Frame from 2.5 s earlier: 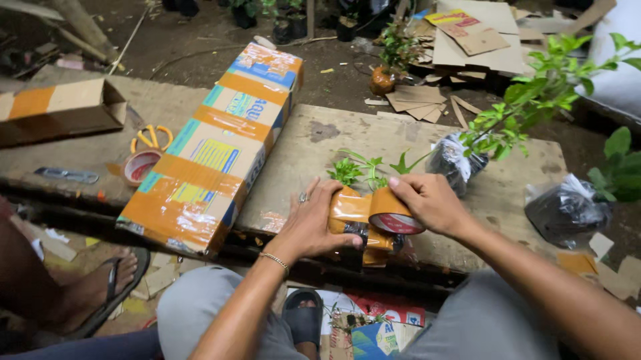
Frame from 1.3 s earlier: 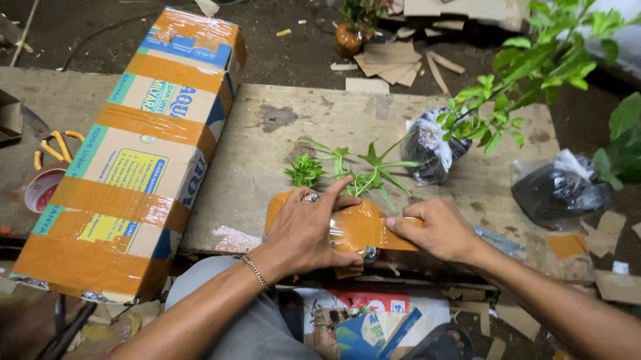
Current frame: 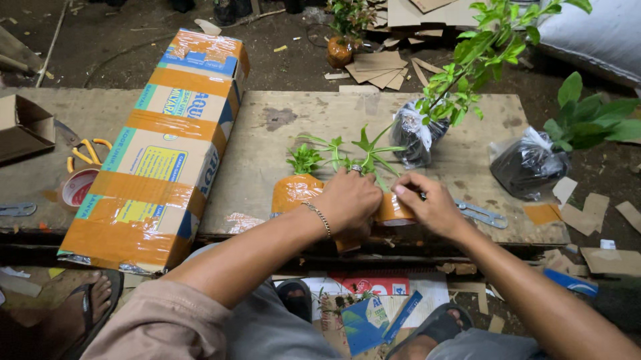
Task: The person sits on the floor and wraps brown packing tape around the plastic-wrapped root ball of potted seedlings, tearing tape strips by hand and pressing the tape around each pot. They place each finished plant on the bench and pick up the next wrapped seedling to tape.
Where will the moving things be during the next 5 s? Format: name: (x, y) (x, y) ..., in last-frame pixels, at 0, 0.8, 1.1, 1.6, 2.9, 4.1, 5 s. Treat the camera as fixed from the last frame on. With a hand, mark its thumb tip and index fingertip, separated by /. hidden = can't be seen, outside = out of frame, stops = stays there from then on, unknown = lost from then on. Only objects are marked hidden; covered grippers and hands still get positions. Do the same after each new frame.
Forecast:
roll of brown packing tape: (397, 208) (342, 161) (275, 155) (198, 167) (279, 178) (285, 189) (301, 181)
bundle of small seedlings wrapped in brown tape: (319, 198) (307, 192) (277, 201) (249, 196) (343, 190) stops
left hand: (364, 223)/(366, 201) (312, 207)/(310, 146) (263, 213)/(254, 157) (216, 216)/(211, 179) (288, 206)/(297, 180) (304, 194)/(301, 184) (282, 176)/(283, 159)
right hand: (400, 190)/(398, 189) (380, 164)/(375, 159) (318, 199)/(300, 183) (277, 225)/(255, 177) (374, 220)/(367, 167) (332, 206)/(321, 170) (328, 209)/(324, 176)

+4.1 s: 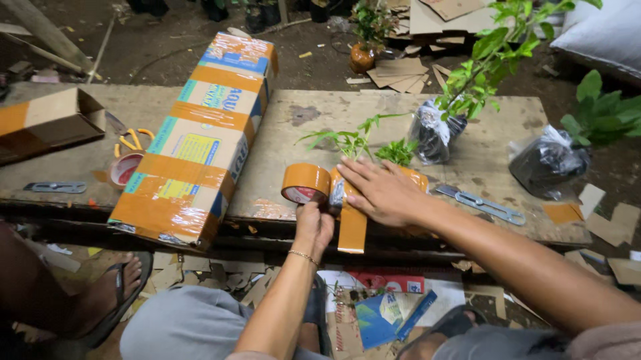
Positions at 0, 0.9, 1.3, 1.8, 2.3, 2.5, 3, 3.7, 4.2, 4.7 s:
roll of brown packing tape: (306, 184) (322, 176) (316, 177) (327, 183) (340, 179) (335, 176) (352, 185) (405, 192) stops
bundle of small seedlings wrapped in brown tape: (363, 188) (362, 187) (372, 192) (369, 194) (370, 193) (369, 202) (379, 205) (366, 194) stops
left hand: (324, 190)/(321, 180) (303, 170)/(305, 154) (299, 171)/(304, 159) (311, 174)/(314, 159) (326, 172)/(328, 153) (328, 195)/(300, 153) (353, 216)/(317, 157) (399, 253)/(395, 222) (412, 254)/(400, 228) (409, 230)/(401, 218)
right hand: (350, 199)/(341, 165) (346, 202)/(344, 171) (422, 149)/(437, 137) (369, 184)/(416, 168) (358, 200)/(361, 142) (344, 198)/(343, 163) (347, 167)/(353, 169) (382, 169)/(396, 180) (372, 161)/(393, 173) (373, 166)/(398, 173)

